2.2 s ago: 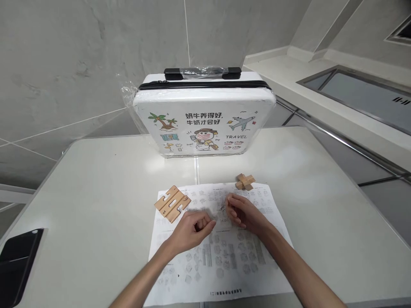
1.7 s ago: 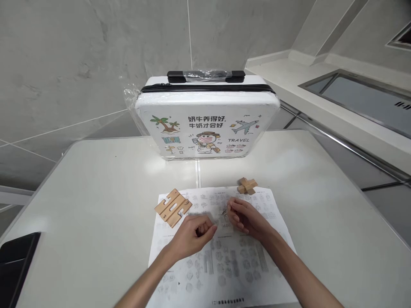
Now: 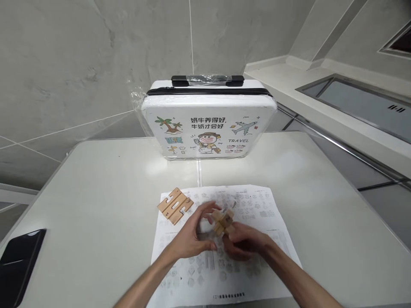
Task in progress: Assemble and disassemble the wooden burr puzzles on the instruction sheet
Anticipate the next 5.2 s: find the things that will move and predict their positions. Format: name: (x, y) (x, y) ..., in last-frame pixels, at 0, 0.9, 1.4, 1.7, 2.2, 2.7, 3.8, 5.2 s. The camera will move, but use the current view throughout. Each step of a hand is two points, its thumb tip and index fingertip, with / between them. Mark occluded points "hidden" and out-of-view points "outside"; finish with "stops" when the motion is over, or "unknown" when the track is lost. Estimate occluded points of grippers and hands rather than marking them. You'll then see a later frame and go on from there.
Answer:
small light wooden block burr puzzle: hidden (210, 220) (207, 217) (206, 214) (211, 216) (212, 210) (213, 220) (159, 237)
left hand: (221, 248)/(218, 209) (222, 236)/(213, 210) (218, 233)/(206, 206) (216, 228)/(205, 204) (221, 233)/(211, 207) (215, 219)/(205, 200) (221, 232)/(218, 205) (152, 189)/(153, 188)

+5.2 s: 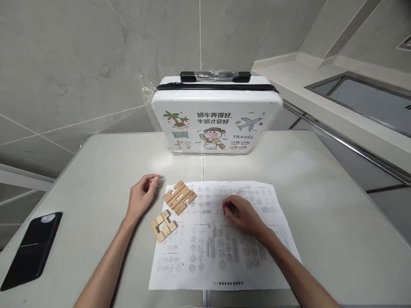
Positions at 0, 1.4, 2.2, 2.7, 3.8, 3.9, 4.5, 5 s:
brown three-plank wooden cross puzzle: (179, 197) (179, 197) (179, 197) (183, 192) (213, 202) (213, 203) (213, 201) (212, 193)
left hand: (158, 179)/(159, 180) (157, 182)/(158, 184) (162, 179)/(160, 184) (181, 199)/(174, 194) (208, 210)/(203, 210) (209, 212)/(204, 211) (204, 198)/(207, 203) (197, 199)/(202, 195)
right hand: (228, 209)/(224, 210) (227, 209)/(224, 211) (227, 208)/(224, 210) (227, 208)/(225, 210) (220, 218)/(222, 211) (220, 218)/(222, 209) (220, 224)/(223, 214) (232, 201)/(227, 209)

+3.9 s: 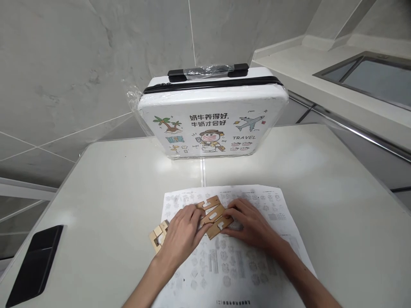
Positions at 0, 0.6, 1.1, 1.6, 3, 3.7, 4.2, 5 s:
brown three-plank wooden cross puzzle: (213, 216) (212, 214) (210, 207) (211, 207) (211, 209) (213, 211) (218, 215) (217, 214)
left hand: (210, 223)/(204, 221) (203, 210)/(207, 214) (195, 210)/(202, 206) (207, 220)/(206, 203) (204, 218)/(205, 205) (205, 222)/(210, 203) (213, 227)/(220, 210) (209, 226)/(215, 212)
right hand: (223, 229)/(225, 219) (223, 234)/(226, 224) (234, 212)/(230, 221) (231, 210)/(224, 221) (221, 219)/(217, 232) (220, 223)/(231, 242) (218, 223)/(228, 241) (216, 228)/(230, 241)

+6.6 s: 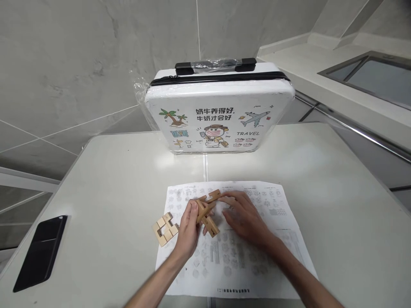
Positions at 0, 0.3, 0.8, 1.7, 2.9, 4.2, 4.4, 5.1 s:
brown three-plank wooden cross puzzle: (205, 214) (206, 215) (209, 214) (213, 224) (216, 224) (232, 190) (245, 183) (269, 180)
left hand: (197, 202)/(203, 212) (199, 203)/(205, 211) (199, 204)/(205, 217) (199, 203)/(210, 219) (220, 246)/(216, 206) (216, 217)/(208, 194) (218, 216)/(215, 201) (220, 216)/(219, 208)
right hand: (226, 211)/(219, 202) (222, 211)/(212, 200) (224, 207)/(219, 198) (233, 208)/(228, 209) (223, 216)/(220, 214) (235, 200)/(234, 209) (244, 189)/(242, 197) (266, 182)/(261, 186)

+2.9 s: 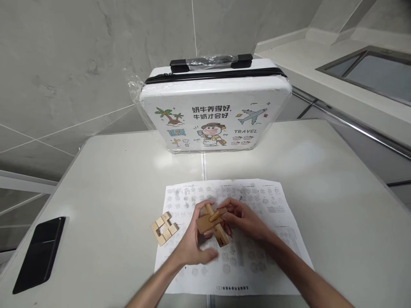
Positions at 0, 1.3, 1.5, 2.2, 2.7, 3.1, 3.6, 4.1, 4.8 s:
small light wooden block burr puzzle: (164, 228) (164, 228) (164, 228) (164, 228) (164, 228) (167, 227) (179, 221) (169, 225) (183, 219)
brown three-plank wooden cross puzzle: (214, 222) (230, 189) (242, 182) (266, 178) stops
left hand: (217, 244)/(214, 205) (214, 216)/(206, 193) (216, 215)/(213, 200) (218, 215)/(217, 206) (198, 227)/(201, 212) (176, 233)/(178, 216) (186, 225)/(186, 205) (178, 226)/(176, 207) (193, 222)/(191, 202)
right hand: (221, 215)/(218, 213) (233, 199)/(232, 207) (242, 188)/(240, 196) (264, 180)/(259, 184) (229, 197)/(230, 202) (226, 200)/(227, 206) stops

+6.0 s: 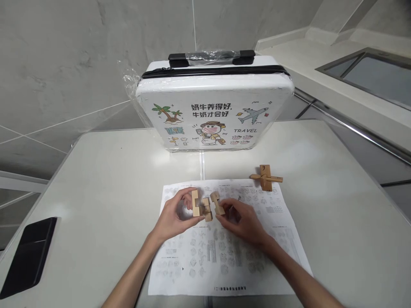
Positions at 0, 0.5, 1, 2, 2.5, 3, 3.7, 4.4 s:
small light wooden block burr puzzle: (206, 206) (208, 213) (209, 214) (201, 205) (201, 204) (204, 207) (209, 219) (215, 225)
left hand: (202, 215)/(197, 191) (208, 223)/(208, 196) (209, 229)/(210, 200) (204, 212)/(199, 191) (204, 211)/(198, 190) (205, 218)/(200, 192) (214, 237)/(213, 205) (219, 244)/(220, 210)
right hand: (218, 216)/(219, 210) (220, 216)/(212, 208) (220, 216)/(215, 209) (213, 222)/(206, 213) (214, 220)/(208, 216) (219, 224)/(217, 210) (219, 224)/(219, 209) (218, 233)/(218, 213)

